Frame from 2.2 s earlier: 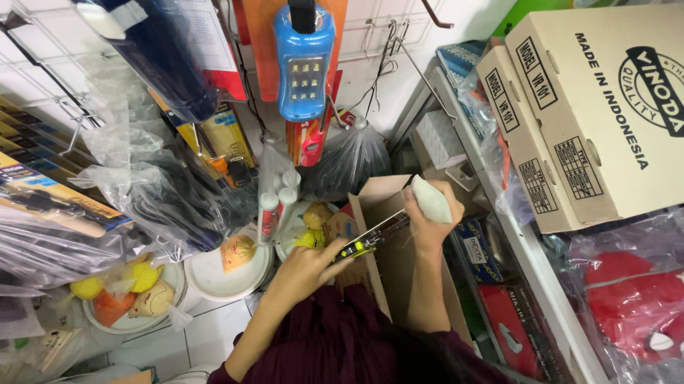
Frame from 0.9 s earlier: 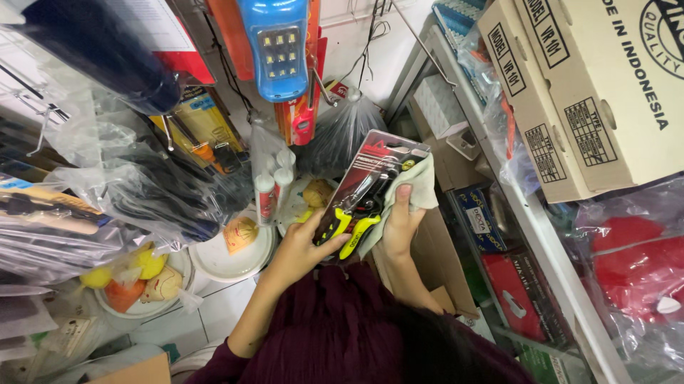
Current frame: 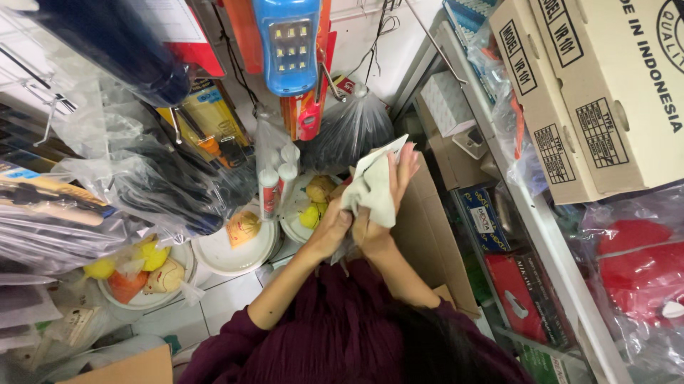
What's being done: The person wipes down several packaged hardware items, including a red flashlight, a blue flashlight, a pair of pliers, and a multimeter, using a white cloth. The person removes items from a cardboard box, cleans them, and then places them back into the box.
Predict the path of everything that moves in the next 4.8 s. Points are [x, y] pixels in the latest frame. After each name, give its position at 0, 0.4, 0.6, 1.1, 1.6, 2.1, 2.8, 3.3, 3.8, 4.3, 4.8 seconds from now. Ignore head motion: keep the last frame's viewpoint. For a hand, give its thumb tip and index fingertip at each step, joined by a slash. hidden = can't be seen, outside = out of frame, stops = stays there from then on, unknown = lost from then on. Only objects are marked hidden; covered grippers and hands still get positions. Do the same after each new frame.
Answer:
white cloth: [372, 187] [465, 180] [360, 202] [402, 239] [391, 202] [446, 146] [465, 50] outside outside outside outside
packaged yellow-handled pliers: [347, 213] [341, 203] [320, 178] [265, 172] [296, 205] [426, 76] outside outside outside outside outside
left hand: [343, 217]/[370, 196] [321, 198]/[361, 193] [299, 189]/[331, 168] [234, 196]/[280, 145] [314, 241]/[311, 174] [413, 124]/[372, 52] [435, 38]/outside [417, 20]/outside outside [405, 6]/outside [403, 14]/outside
right hand: [368, 199]/[389, 160] [462, 184]/[445, 153] [337, 216]/[343, 178] [396, 246]/[396, 219] [381, 208]/[386, 189] [420, 148]/[430, 125] [453, 46]/[453, 27] outside outside outside outside

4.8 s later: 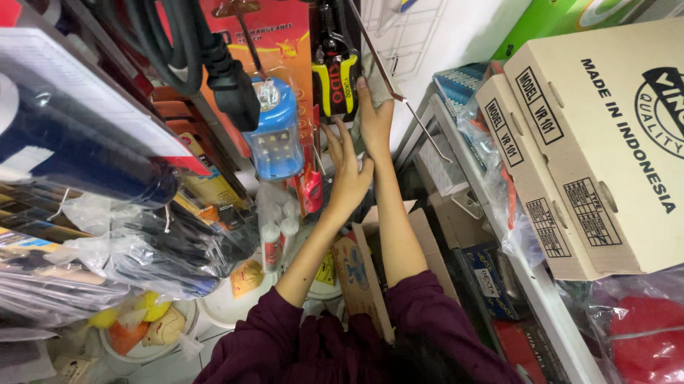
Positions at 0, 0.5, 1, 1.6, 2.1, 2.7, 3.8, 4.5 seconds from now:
white cloth: [377, 85] [380, 80] [382, 142] [432, 288] [417, 292] [404, 295] [491, 282] [441, 295]
packaged yellow-handled pliers: [337, 53] [340, 56] [329, 103] stops
packaged yellow-handled pliers: hidden hidden hidden hidden hidden hidden [446, 277] [387, 277]
left hand: [369, 156]/[334, 118] [366, 157]/[333, 118] [362, 194]/[339, 154] [392, 323]/[400, 309] [395, 328]/[400, 317] [389, 321]/[393, 309] [416, 289]/[412, 251] [391, 293]/[388, 283]
right hand: [361, 82]/[361, 77] [363, 83]/[362, 79] [364, 146]/[373, 128] [425, 295]/[436, 290] [382, 299]/[387, 280] [389, 276]/[391, 274] [489, 286]/[494, 276] [430, 290]/[440, 273]

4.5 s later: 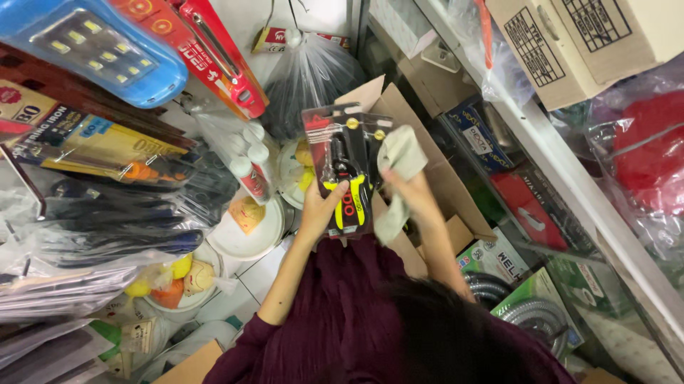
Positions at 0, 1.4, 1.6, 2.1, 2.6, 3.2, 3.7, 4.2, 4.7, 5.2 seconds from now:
white cloth: [400, 171] [391, 151] [434, 146] [338, 208] [370, 194] [305, 226] [321, 219] [330, 193] [363, 237] [262, 253]
packaged yellow-handled pliers: [338, 171] [323, 197] [298, 182] [304, 202] [280, 299] [261, 310] [251, 256] [266, 279] [253, 253] [214, 235]
left hand: [345, 185]/[342, 177] [292, 189]/[344, 183] [259, 180]/[322, 167] [291, 261]/[302, 205] [266, 347]/[299, 274] [267, 338]/[278, 278] [249, 295]/[255, 245] [267, 311]/[270, 256] [225, 260]/[268, 236] [216, 265]/[228, 235]
right hand: [387, 169]/[395, 148] [395, 152]/[397, 153] [427, 161]/[424, 160] [294, 233]/[298, 181] [358, 195]/[346, 183] [283, 225]/[279, 214] [328, 228]/[310, 180] [312, 208]/[302, 177] [411, 220]/[367, 189] [289, 314]/[260, 284]

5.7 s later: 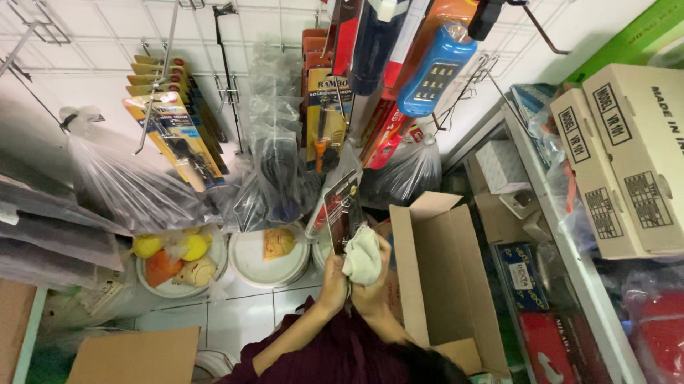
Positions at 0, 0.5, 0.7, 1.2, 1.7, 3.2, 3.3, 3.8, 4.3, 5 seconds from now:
white cloth: [362, 255] [358, 268] [359, 277] [382, 241] [398, 216] [394, 237] [400, 245] [346, 270] [366, 288] [533, 211]
packaged yellow-handled pliers: [343, 219] [340, 215] [308, 226] [360, 227] [369, 256] [367, 233] [363, 243] [332, 193] [374, 220] [547, 144]
left hand: [338, 258]/[353, 242] [327, 243]/[346, 232] [301, 238]/[322, 225] [338, 250]/[354, 243] [354, 258]/[349, 274] [371, 273]/[358, 224] [347, 266]/[358, 232] [309, 219]/[349, 199] [376, 256]/[341, 199] [490, 208]/[494, 152]
right hand: [353, 260]/[372, 235] [347, 274]/[364, 246] [348, 283]/[362, 262] [371, 257]/[389, 227] [391, 234]/[413, 205] [417, 250]/[404, 228] [431, 245]/[407, 221] [338, 287]/[343, 261] [349, 280]/[371, 257] [523, 211]/[518, 196]

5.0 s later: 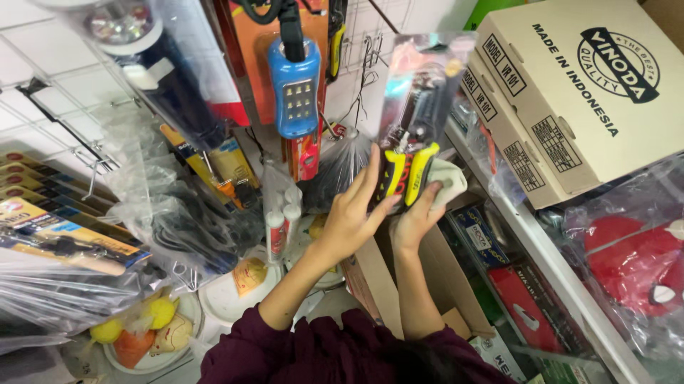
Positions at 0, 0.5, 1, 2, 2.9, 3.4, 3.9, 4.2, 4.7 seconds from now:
white cloth: [446, 181] [436, 129] [394, 75] [361, 72] [382, 241] [411, 253] hidden hidden hidden
packaged yellow-handled pliers: [417, 123] [401, 73] [355, 35] [354, 20] hidden hidden hidden hidden hidden
left hand: [393, 203]/[371, 150] [396, 145]/[371, 102] [382, 171]/[362, 135] [371, 208]/[371, 188] [371, 230]/[374, 215] [399, 255]/[404, 244] [403, 267]/[407, 258] stops
right hand: [436, 185]/[428, 170] [429, 130]/[415, 124] [385, 74]/[376, 71] [351, 83]/[367, 58] [382, 242]/[385, 223] [414, 250]/[414, 238] [389, 255]/[392, 247] [380, 253]/[386, 246] [381, 260]/[384, 257]

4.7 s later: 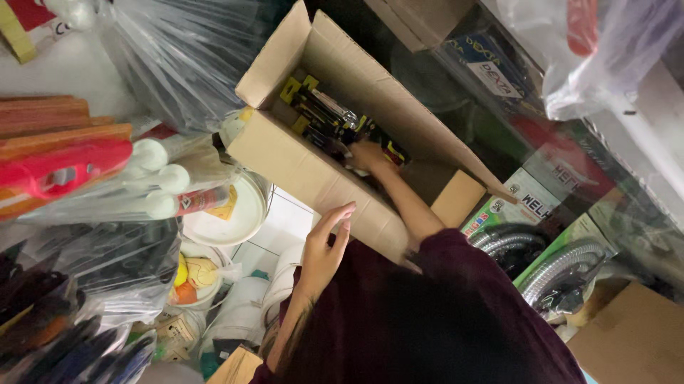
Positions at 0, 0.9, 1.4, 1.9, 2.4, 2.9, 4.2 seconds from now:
left hand: [349, 223]/[352, 204] [297, 347]/[262, 259] outside/[277, 381] outside outside outside outside
right hand: [347, 162]/[350, 155] [286, 378]/[288, 354] outside outside outside outside outside

